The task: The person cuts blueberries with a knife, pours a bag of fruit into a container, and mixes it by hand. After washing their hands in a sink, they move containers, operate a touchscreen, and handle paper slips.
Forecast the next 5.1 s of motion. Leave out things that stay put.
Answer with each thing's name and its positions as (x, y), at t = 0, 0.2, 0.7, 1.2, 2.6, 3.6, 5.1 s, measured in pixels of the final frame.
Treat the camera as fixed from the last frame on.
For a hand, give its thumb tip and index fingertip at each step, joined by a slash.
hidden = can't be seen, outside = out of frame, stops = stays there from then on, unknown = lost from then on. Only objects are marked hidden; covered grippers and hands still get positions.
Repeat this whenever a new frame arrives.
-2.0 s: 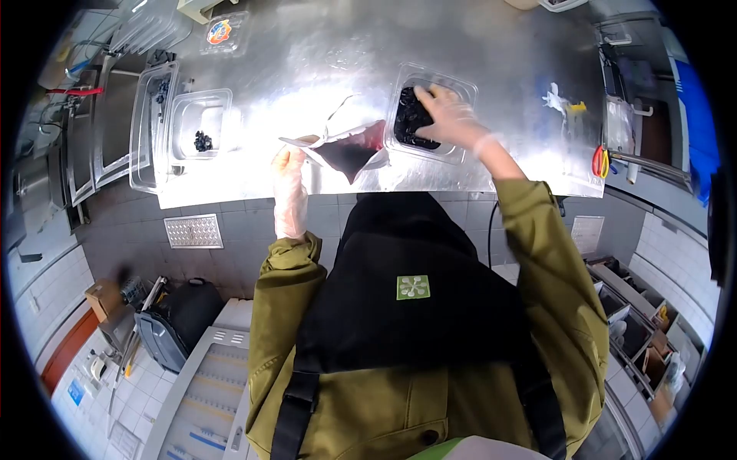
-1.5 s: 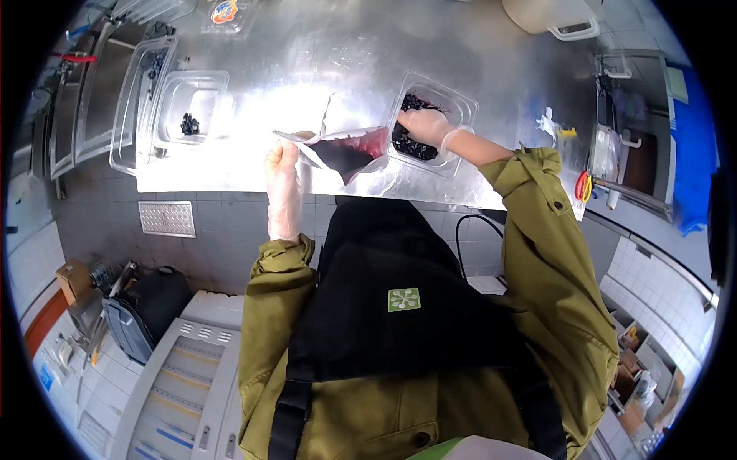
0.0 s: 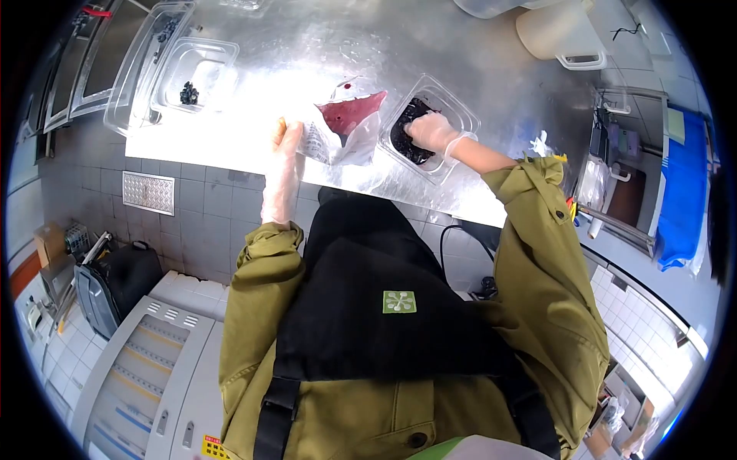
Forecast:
white plastic fruit bag: (343, 124) (343, 122) (338, 125) (336, 124) (330, 124) (332, 125) (330, 150)
small clear tub of dark mashed fruit: (427, 129) (428, 129) (429, 131) (423, 133) (422, 133) (428, 136) (418, 144)
left hand: (298, 125)/(299, 114) (296, 126)/(299, 115) (292, 127)/(297, 117) (290, 126)/(294, 117) (287, 134)/(291, 129) (287, 138)/(291, 133) (280, 161)/(277, 143)
right hand: (414, 137)/(414, 133) (424, 135)/(426, 125) (430, 139)/(426, 132) (405, 150)/(390, 144) (413, 136)/(415, 133) (425, 140)/(428, 141) (405, 150)/(410, 139)

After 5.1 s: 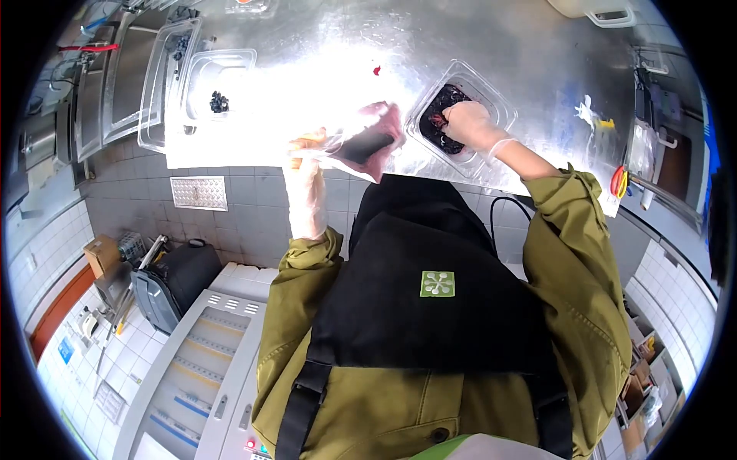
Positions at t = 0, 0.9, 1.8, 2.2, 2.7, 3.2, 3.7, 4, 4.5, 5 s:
white plastic fruit bag: (363, 141) (351, 130) (350, 122) (351, 123) (353, 123) (348, 124) (347, 126) (347, 127) (269, 90) (293, 104)
left hand: (314, 160)/(309, 142) (308, 148)/(310, 134) (304, 142)/(302, 129) (300, 144)/(301, 133) (302, 142)/(300, 130) (302, 141)/(298, 130) (304, 141)/(301, 127) (299, 151)/(293, 139) (239, 127)/(235, 119) (260, 183)/(254, 183)
right hand: (445, 128)/(448, 116) (448, 121)/(452, 117) (455, 146)/(450, 105) (458, 115)/(451, 105) (460, 125)/(448, 107) (456, 124)/(453, 109) (461, 125)/(449, 108) (462, 125)/(453, 108) (455, 127)/(452, 116) (453, 121)/(450, 115)

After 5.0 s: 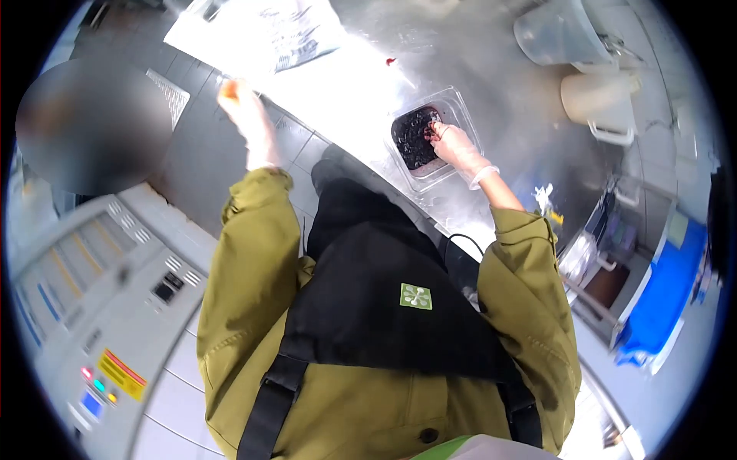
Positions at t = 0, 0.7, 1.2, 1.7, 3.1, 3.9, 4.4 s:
white plastic fruit bag: (294, 31) (294, 31) (294, 31) (306, 16) (403, 102) hidden hidden
stainless steel fridge door: hidden (351, 146) (265, 164) (228, 218) (228, 218) (255, 164) (291, 176)
left hand: (240, 83)/(232, 82) (375, 228)/(376, 222) (225, 228)/(216, 232) (261, 26)/(262, 24) (398, 117)/(398, 114) (201, 225)/(199, 220) (288, 240)/(300, 239)
right hand: (431, 136)/(430, 132) (429, 140)/(425, 132) (434, 130)/(433, 126) (426, 144)/(435, 120) (428, 161)/(424, 125) (452, 148)/(435, 123) (438, 146)/(428, 129)

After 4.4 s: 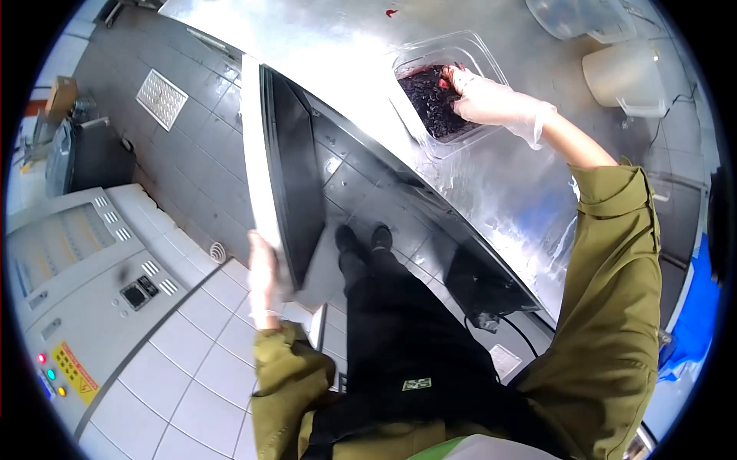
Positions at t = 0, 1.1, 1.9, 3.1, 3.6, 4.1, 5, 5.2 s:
small clear tub of dark mashed fruit: (447, 95) (391, 48) outside outside stops
left hand: (254, 235)/(274, 237) (335, 31)/(331, 47) outside outside outside outside outside outside
right hand: (458, 95)/(442, 77) (406, 47)/(385, 30) (286, 4)/(286, 6) (301, 9)/(299, 10) (301, 12)/(302, 12) outside (306, 4)/(309, 7) outside

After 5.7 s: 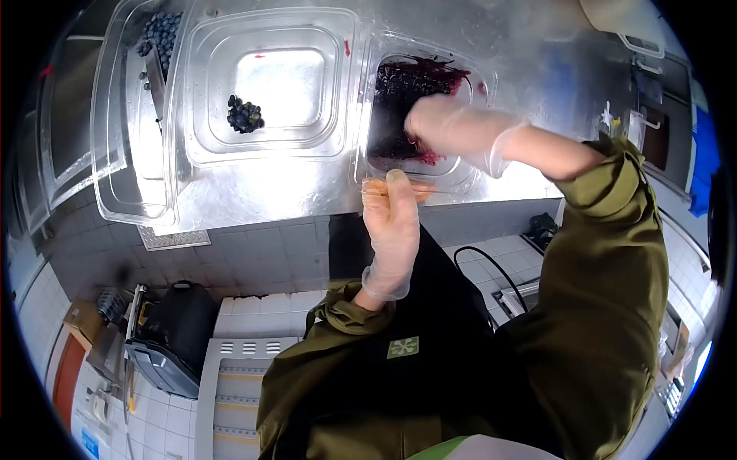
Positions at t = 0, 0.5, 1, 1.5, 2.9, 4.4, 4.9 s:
small clear tub of dark mashed fruit: (426, 113) (425, 114) (443, 112) (460, 115) (483, 122) (470, 121) (472, 142)
left hand: (396, 173)/(406, 184) (401, 174)/(409, 186) (429, 189)/(440, 202) (465, 182)/(465, 184) (427, 103)/(411, 123) (448, 186)/(450, 194) (439, 187)/(427, 191)
right hand: (427, 137)/(422, 135) (389, 146)/(383, 141) (421, 140)/(413, 134) (431, 132)/(424, 132) (440, 133)/(438, 127) (490, 138)/(457, 126) (459, 116)/(447, 110)

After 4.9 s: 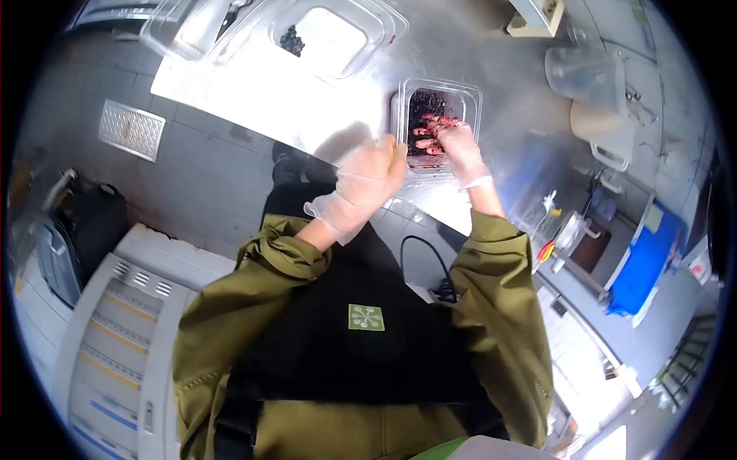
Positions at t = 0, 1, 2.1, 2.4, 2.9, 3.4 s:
left hand: (401, 150)/(390, 151) (442, 146)/(444, 139) (472, 141)/(479, 139) (451, 133)/(462, 127) (451, 129)/(459, 130) (442, 119)/(454, 116)
right hand: (432, 124)/(425, 119) (512, 125)/(457, 117) (476, 152)/(458, 142) (449, 158)/(444, 138) (447, 156)/(443, 142) (479, 172)/(472, 141)

